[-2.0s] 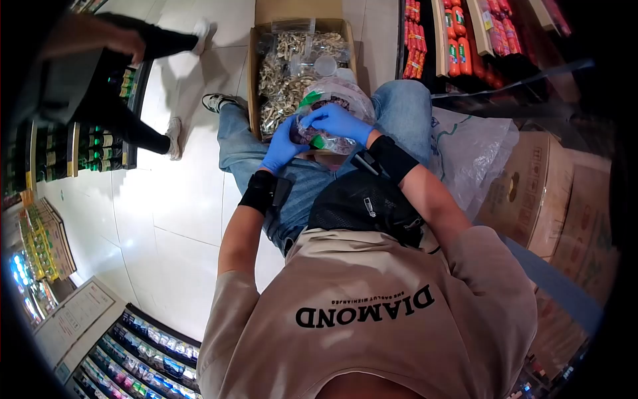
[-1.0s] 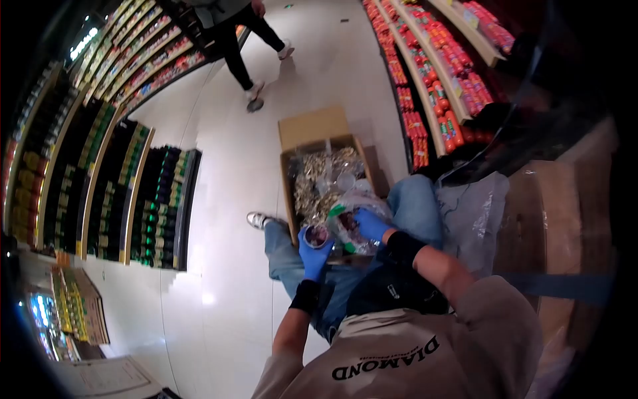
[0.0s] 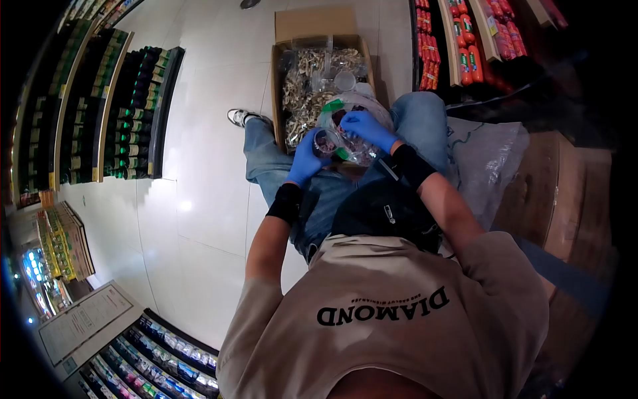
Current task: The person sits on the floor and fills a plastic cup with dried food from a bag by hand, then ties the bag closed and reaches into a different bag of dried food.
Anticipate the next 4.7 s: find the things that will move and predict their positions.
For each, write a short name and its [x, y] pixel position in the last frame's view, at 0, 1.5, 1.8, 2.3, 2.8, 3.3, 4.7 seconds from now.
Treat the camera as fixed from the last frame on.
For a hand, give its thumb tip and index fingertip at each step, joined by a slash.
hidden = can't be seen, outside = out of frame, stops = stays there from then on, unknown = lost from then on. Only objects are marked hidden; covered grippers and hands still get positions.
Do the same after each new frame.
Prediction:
right hand: [342, 124]/[341, 126] [358, 133]/[358, 132] [356, 123]/[356, 123] [340, 122]/[337, 123] [353, 123]/[350, 121] [354, 119]/[353, 113] [355, 114]/[352, 113]

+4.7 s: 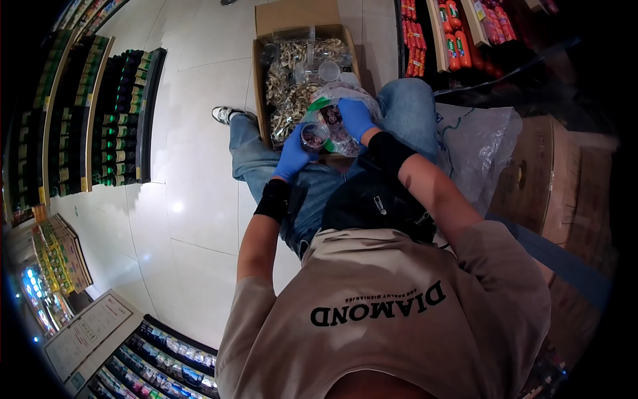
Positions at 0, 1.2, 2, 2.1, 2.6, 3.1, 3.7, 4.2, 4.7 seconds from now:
right hand: [340, 105]/[338, 103] [323, 132]/[310, 125] [330, 119]/[323, 101] [329, 121]/[320, 102] [328, 118]/[318, 106] [327, 110]/[325, 108] [315, 130]/[310, 123] [334, 114]/[331, 109] [335, 120]/[330, 114]

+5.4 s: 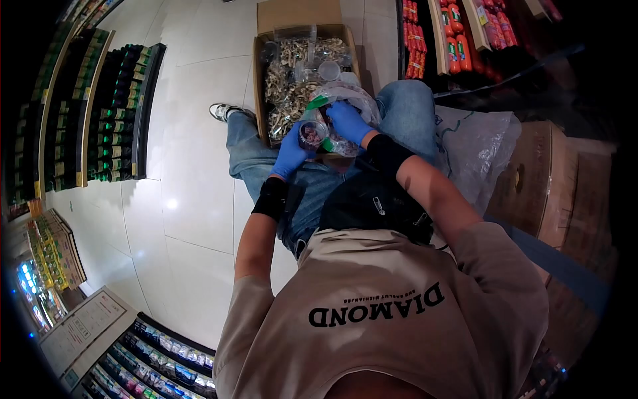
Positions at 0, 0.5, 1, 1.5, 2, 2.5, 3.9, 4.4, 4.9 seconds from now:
right hand: [332, 117]/[329, 113] [327, 112]/[325, 107] [315, 119]/[310, 113] [315, 134]/[308, 124] [328, 112]/[325, 104] [328, 114]/[325, 100] [322, 110]/[320, 99] [324, 112]/[319, 101] [325, 110]/[324, 109]

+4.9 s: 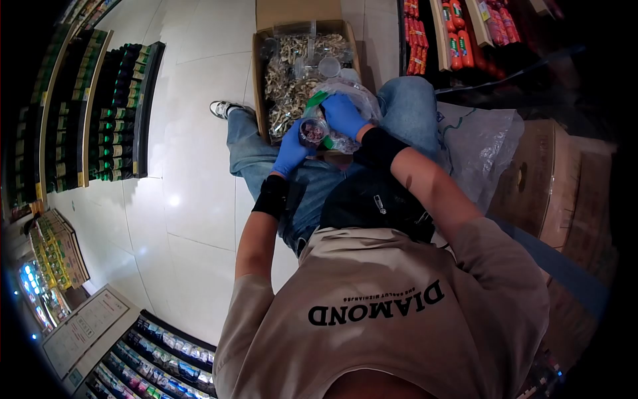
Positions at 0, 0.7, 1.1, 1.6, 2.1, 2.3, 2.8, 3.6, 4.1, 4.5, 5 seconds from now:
right hand: [325, 107]/[325, 106] [325, 111]/[321, 107] [324, 110]/[320, 106] [322, 111]/[324, 108] [311, 121]/[308, 109] [312, 122]/[309, 110] [312, 122]/[308, 109] [335, 110]/[330, 107] [336, 114]/[330, 107] stops

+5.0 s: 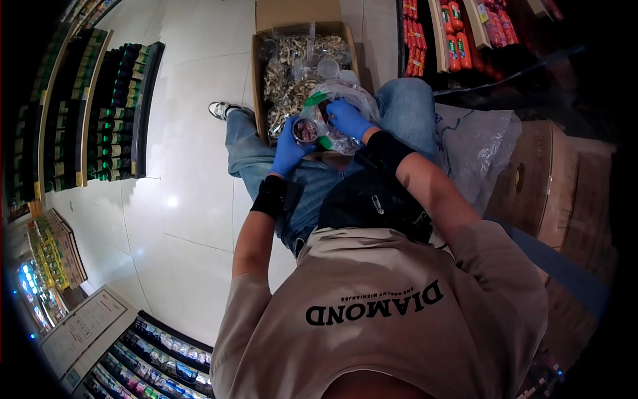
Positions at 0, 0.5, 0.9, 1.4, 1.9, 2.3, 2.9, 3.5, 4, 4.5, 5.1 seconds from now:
right hand: [330, 116]/[328, 110] [319, 113]/[319, 110] [319, 114]/[316, 111] [311, 112]/[308, 106] [311, 123]/[303, 112] [320, 111]/[314, 109] [335, 122]/[333, 120] [333, 124]/[333, 122] stops

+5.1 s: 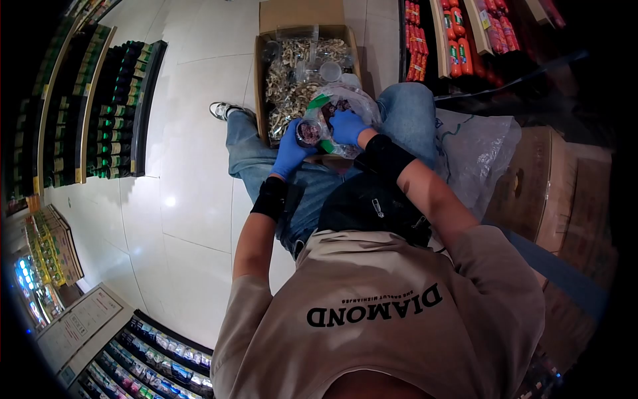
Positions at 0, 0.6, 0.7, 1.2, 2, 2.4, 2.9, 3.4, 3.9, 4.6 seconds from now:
right hand: [335, 130]/[335, 123] [334, 124]/[337, 122] [335, 127]/[337, 124] [337, 125]/[338, 124] [322, 117]/[321, 114] [320, 118]/[318, 114] [315, 112]/[313, 105] [314, 132]/[307, 124] [327, 118]/[320, 119] [330, 119]/[323, 105]

